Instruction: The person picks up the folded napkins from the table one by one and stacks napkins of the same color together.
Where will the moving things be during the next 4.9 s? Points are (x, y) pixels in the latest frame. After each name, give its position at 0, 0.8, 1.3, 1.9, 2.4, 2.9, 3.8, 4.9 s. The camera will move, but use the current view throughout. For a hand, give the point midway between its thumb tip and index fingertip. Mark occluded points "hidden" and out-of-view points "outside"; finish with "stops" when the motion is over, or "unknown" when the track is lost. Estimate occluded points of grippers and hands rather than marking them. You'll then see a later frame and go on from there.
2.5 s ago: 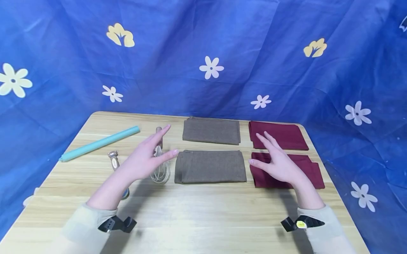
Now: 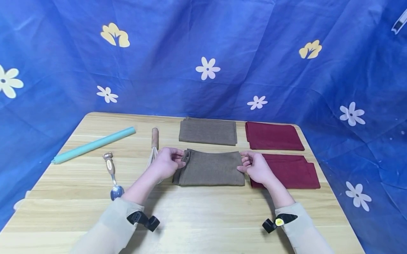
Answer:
folded gray-brown napkin: (211, 169) (211, 169) (211, 168) (211, 163) (210, 157) (209, 149) (210, 140) (212, 128)
left hand: (173, 160) (174, 159) (173, 157) (171, 151) (168, 146) (166, 140) (167, 131) (172, 120)
right hand: (228, 162) (229, 162) (229, 162) (230, 156) (231, 151) (232, 145) (232, 136) (228, 125)

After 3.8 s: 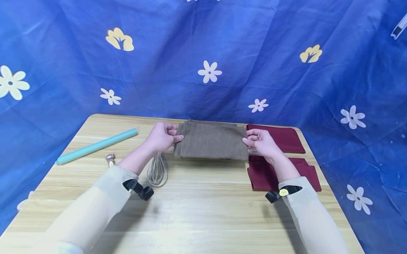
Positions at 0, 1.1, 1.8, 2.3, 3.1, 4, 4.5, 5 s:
folded gray-brown napkin: (211, 142) (213, 130) (211, 129) (210, 131) stops
left hand: (170, 133) (174, 122) (174, 122) (173, 125) (174, 126) (172, 127) (170, 126) (176, 127)
right hand: (233, 138) (230, 128) (226, 127) (225, 129) (225, 130) (226, 131) (232, 131) (240, 131)

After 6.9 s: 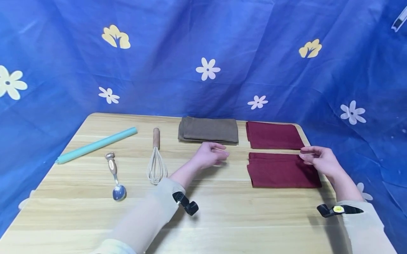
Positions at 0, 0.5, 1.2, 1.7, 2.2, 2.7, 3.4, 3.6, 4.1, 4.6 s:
folded burgundy napkin: (283, 170) (283, 170) (285, 171) (285, 173) (282, 169) (282, 169) (280, 161) (280, 156) (279, 147) (277, 140)
left hand: (217, 152) (234, 161) (243, 165) (246, 167) (243, 163) (241, 164) (239, 155) (238, 151) (237, 142) (236, 135)
right hand: (291, 153) (296, 157) (300, 164) (301, 166) (295, 165) (295, 164) (297, 156) (296, 153) (296, 143) (294, 133)

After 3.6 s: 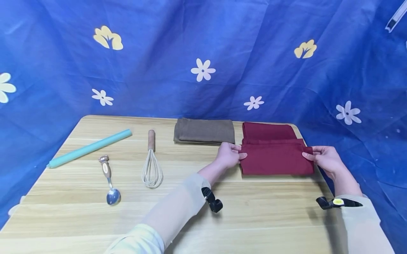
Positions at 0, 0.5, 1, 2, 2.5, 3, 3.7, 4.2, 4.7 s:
folded burgundy napkin: (277, 157) (276, 148) (273, 141) (270, 133) (271, 136) stops
left hand: (234, 152) (234, 143) (232, 136) (234, 131) (233, 133) (234, 134) (237, 134) (233, 137) (235, 134)
right hand: (293, 153) (292, 143) (290, 133) (287, 128) (285, 133) (287, 136) (291, 134) (288, 137) (287, 136)

